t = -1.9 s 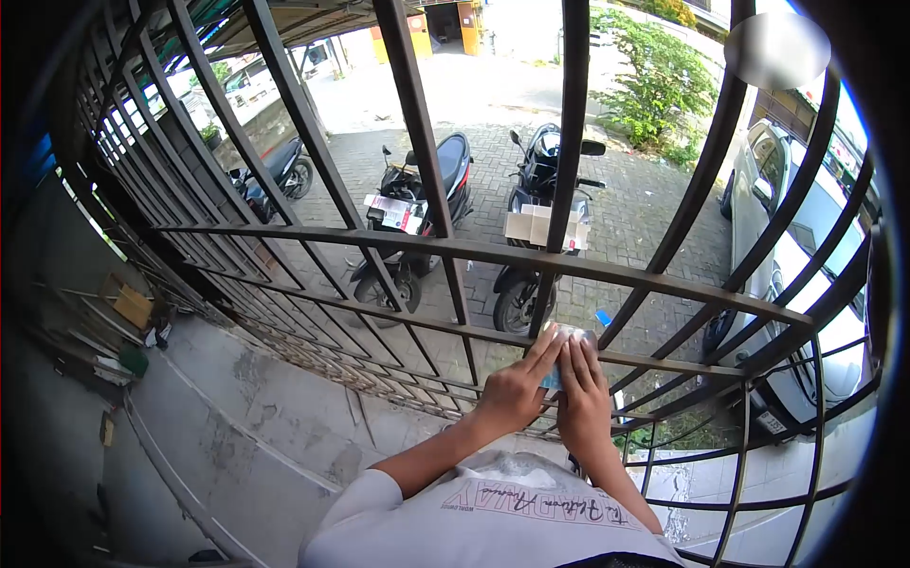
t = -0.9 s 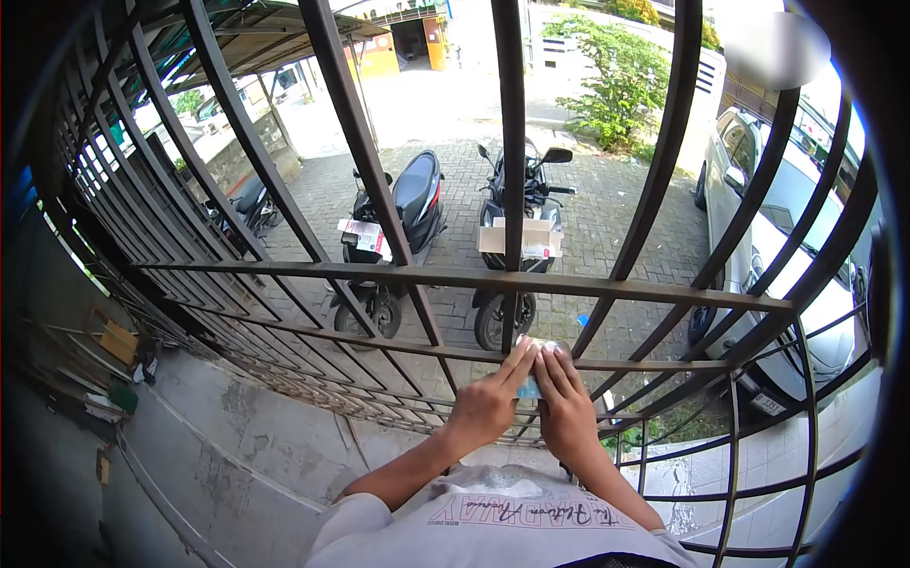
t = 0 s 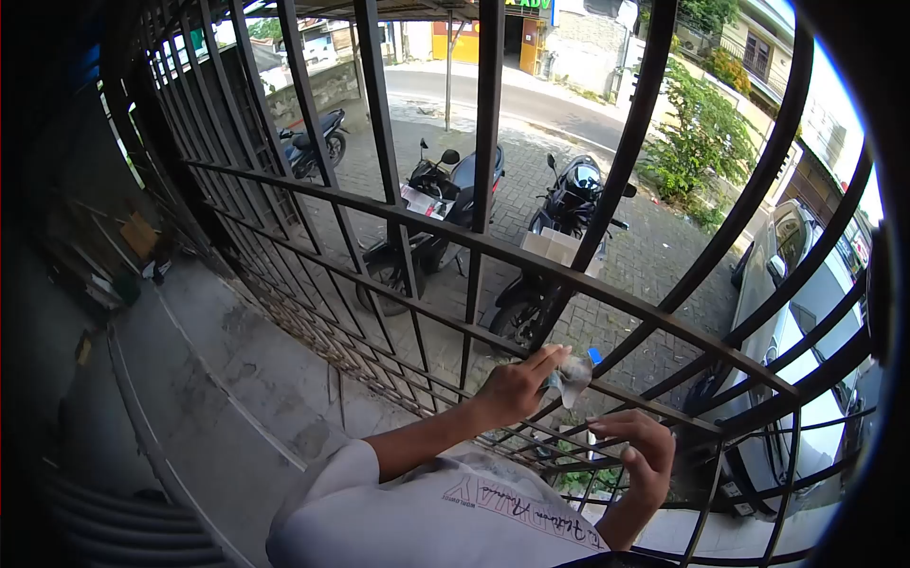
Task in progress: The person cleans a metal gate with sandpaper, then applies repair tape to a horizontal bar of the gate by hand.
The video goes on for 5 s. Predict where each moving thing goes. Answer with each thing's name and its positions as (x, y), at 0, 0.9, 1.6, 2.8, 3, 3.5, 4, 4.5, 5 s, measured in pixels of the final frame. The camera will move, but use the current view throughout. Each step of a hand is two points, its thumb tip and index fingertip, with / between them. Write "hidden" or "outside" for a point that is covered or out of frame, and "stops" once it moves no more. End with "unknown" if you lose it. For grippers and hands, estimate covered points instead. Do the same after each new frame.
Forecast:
left hand: (536, 387)/(565, 348) (544, 384)/(565, 350) (535, 385)/(566, 350) (540, 394)/(561, 354) (539, 394)/(563, 354) (548, 405)/(562, 360) (555, 407)/(562, 355) (553, 414)/(560, 357) (559, 407)/(565, 353)

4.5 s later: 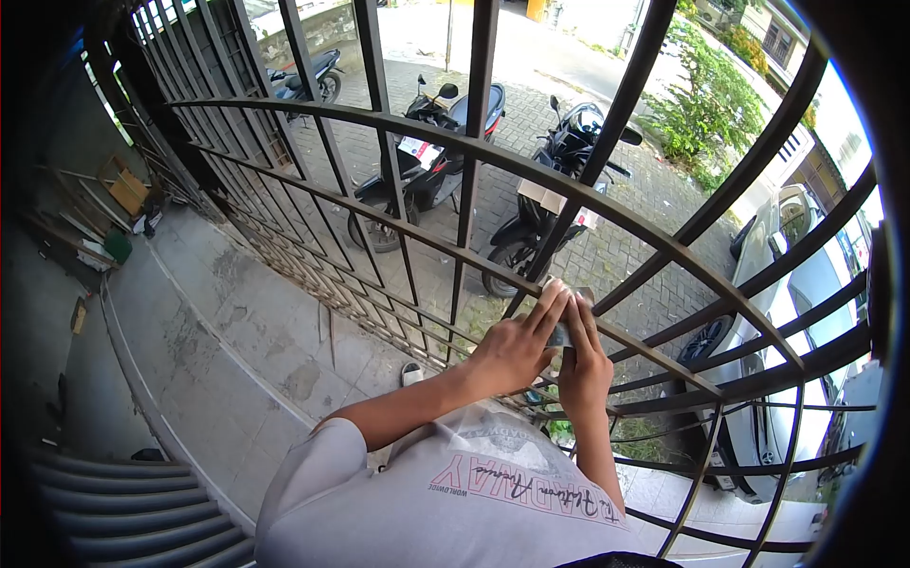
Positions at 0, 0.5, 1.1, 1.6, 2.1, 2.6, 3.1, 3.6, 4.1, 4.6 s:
folded piece of sandpaper: (562, 324) (565, 318) (562, 313) (554, 319) (555, 316) (554, 319) (554, 322) (552, 321) (540, 351) (634, 382)
left hand: (549, 354)/(559, 291) (556, 347)/(564, 286) (540, 328)/(569, 277) (530, 321)/(568, 283) (535, 324)/(568, 287) (531, 331)/(562, 293) (551, 341)/(559, 293) (538, 340)/(556, 292) (514, 382)/(518, 360) (390, 395)/(392, 393)
right hand: (573, 346)/(574, 298) (570, 340)/(575, 291) (571, 332)/(577, 286) (572, 343)/(577, 297) (567, 340)/(572, 296) (567, 345)/(573, 301) (560, 343)/(571, 298) (555, 347)/(565, 300) (545, 379)/(556, 346) (609, 387)/(638, 377)

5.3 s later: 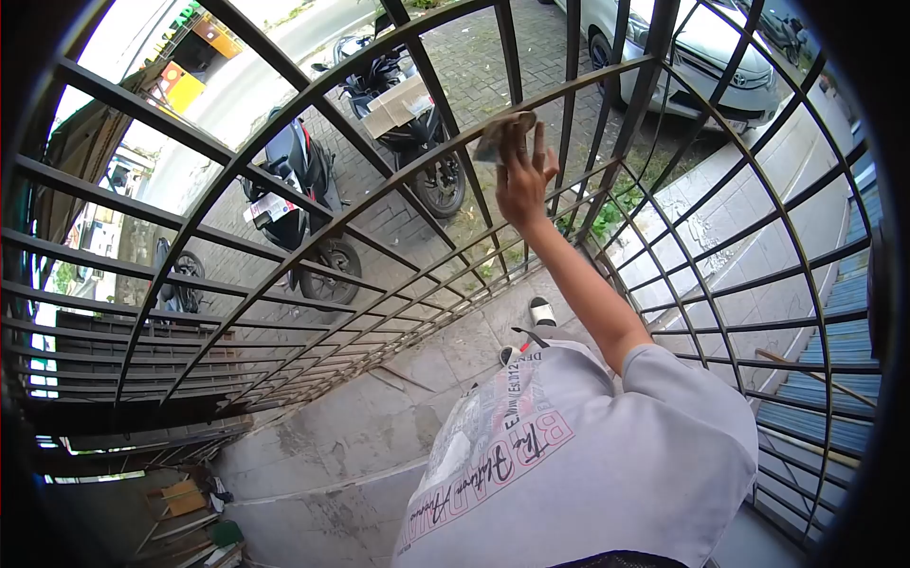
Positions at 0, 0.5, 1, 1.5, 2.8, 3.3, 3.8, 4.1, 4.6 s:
folded piece of sandpaper: (498, 139) (573, 107) (686, 108) (641, 56) (616, 65) (618, 60) (613, 68) (613, 71) (621, 72)
left hand: (438, 390)/(437, 389) (434, 368)/(433, 367) (454, 328)/(454, 329) (490, 279)/(490, 283) (609, 111)/(617, 73) (611, 101)/(617, 59) (604, 122)/(608, 70) (596, 124)/(607, 75) (609, 118)/(616, 72)
right hand: (508, 154)/(517, 122) (574, 104)/(596, 82) (671, 106)/(679, 99) (616, 80)/(635, 62) (598, 94)/(608, 68) (602, 93)/(614, 68) (600, 105)/(611, 79) (613, 103)/(620, 79) (625, 67)/(634, 63)

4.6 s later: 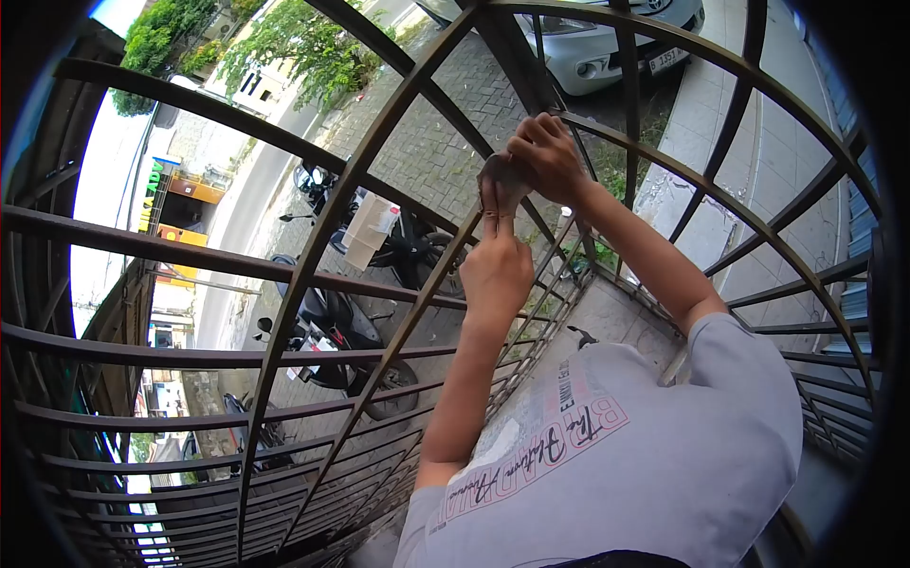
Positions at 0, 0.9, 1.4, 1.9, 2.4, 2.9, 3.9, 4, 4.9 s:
folded piece of sandpaper: (503, 179) (498, 206) (500, 194) (499, 213) (489, 233) (489, 228) (433, 321) (443, 301) (415, 357)
left hand: (514, 250)/(495, 189) (507, 256)/(481, 203) (509, 253)/(484, 201) (509, 259)/(482, 203) (486, 282)/(468, 226) (493, 283)/(469, 228) (448, 357)/(414, 320) (457, 335)/(422, 297) (442, 374)/(392, 348)
right hand: (508, 161)/(514, 151) (503, 200)/(503, 198) (515, 174)/(510, 172) (505, 201)/(504, 208) (505, 217)/(498, 217) (500, 220)/(494, 217) (454, 302)/(443, 299) (456, 290)/(451, 286) (425, 345)/(426, 344)

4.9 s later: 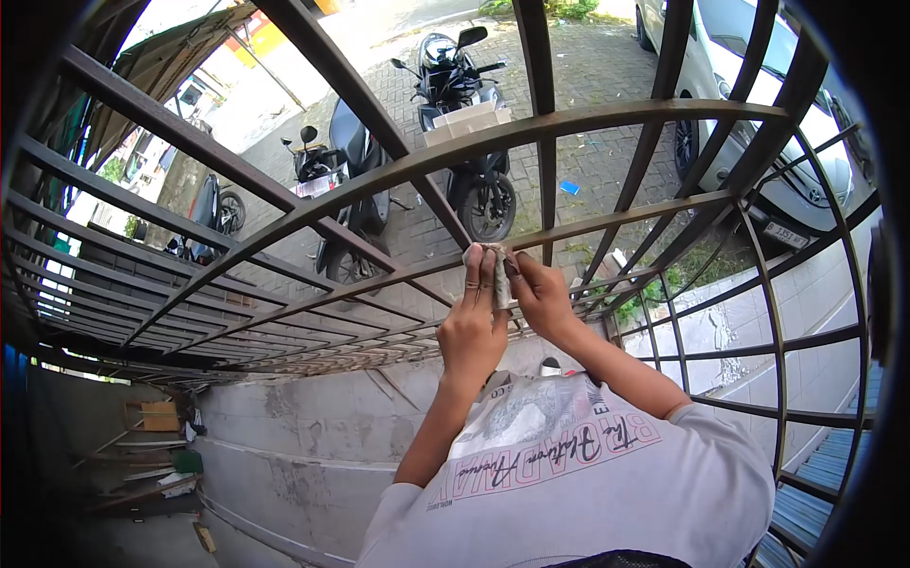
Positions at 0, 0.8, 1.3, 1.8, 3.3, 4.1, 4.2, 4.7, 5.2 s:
folded piece of sandpaper: (496, 274) (512, 274) (533, 266) (494, 276) (440, 294) (447, 288) (481, 275) (473, 282) (491, 273)
left hand: (505, 309)/(492, 252) (521, 310)/(505, 251) (516, 312)/(506, 257) (498, 312)/(484, 262) (458, 302)/(424, 266) (472, 302)/(428, 270) (496, 298)/(459, 262) (482, 304)/(445, 267) (506, 291)/(471, 255)
right hand: (512, 271)/(512, 271) (523, 268)/(518, 266) (550, 259)/(542, 262) (512, 277)/(509, 282) (455, 303)/(467, 317) (459, 291)/(469, 304) (490, 270)/(495, 292) (488, 278)/(492, 295) (498, 271)/(496, 283)

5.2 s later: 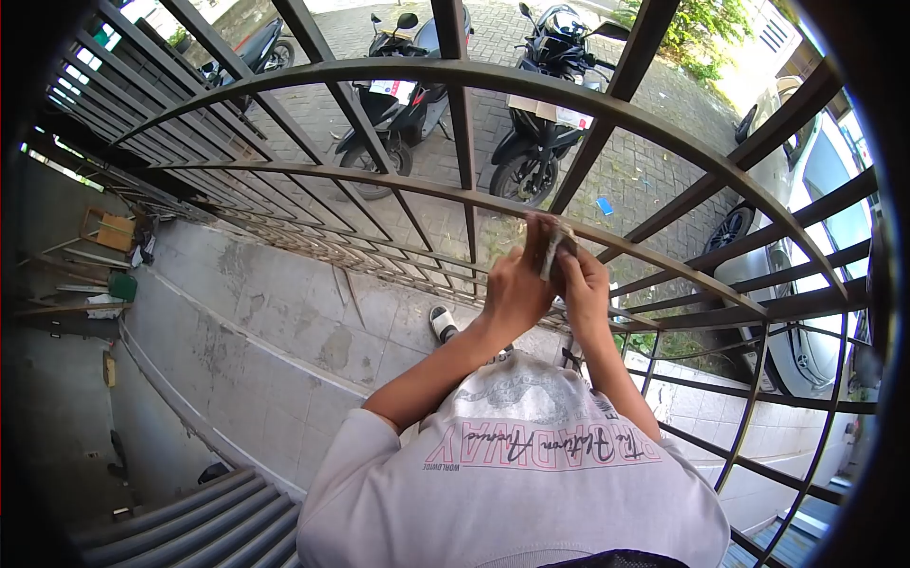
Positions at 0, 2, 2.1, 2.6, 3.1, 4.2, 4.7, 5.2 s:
right hand: (563, 250)/(551, 259) (558, 242)/(633, 252) (557, 241)/(632, 253) (482, 233)/(556, 231) (476, 234)/(518, 212) (568, 249)/(613, 241) (582, 261)/(618, 246) (557, 264)/(590, 238)

